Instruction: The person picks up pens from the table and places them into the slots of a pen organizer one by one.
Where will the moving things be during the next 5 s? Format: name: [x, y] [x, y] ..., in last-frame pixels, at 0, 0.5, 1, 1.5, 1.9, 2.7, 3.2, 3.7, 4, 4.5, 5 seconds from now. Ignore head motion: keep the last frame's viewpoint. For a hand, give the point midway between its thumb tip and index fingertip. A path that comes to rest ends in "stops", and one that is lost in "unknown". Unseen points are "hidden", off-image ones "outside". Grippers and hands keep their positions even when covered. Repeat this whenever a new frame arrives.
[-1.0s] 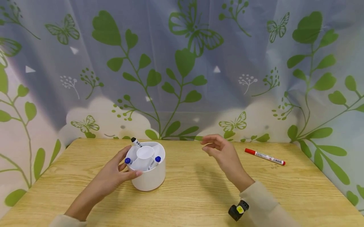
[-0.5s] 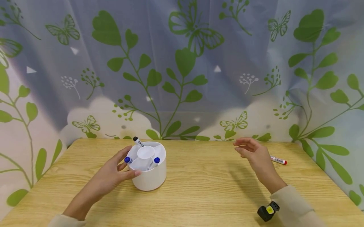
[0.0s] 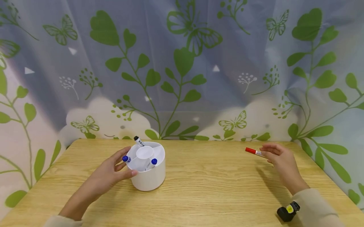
red-capped white marker: [262, 154] [262, 154] [262, 154] [262, 154] [264, 156] [263, 155] [259, 149] [251, 145] [239, 141] [218, 139] [195, 139]
right hand: [255, 146] [266, 150] [271, 151] [272, 154] [270, 157] [268, 156] [260, 146] [254, 137] [244, 132] [225, 127] [206, 127]

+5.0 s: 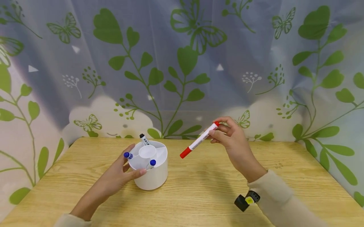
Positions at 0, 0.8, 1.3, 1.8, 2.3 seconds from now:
red-capped white marker: [200, 139] [174, 142] [169, 145] [165, 148] [163, 152]
right hand: [209, 127] [182, 128] [175, 129] [169, 133] [165, 141]

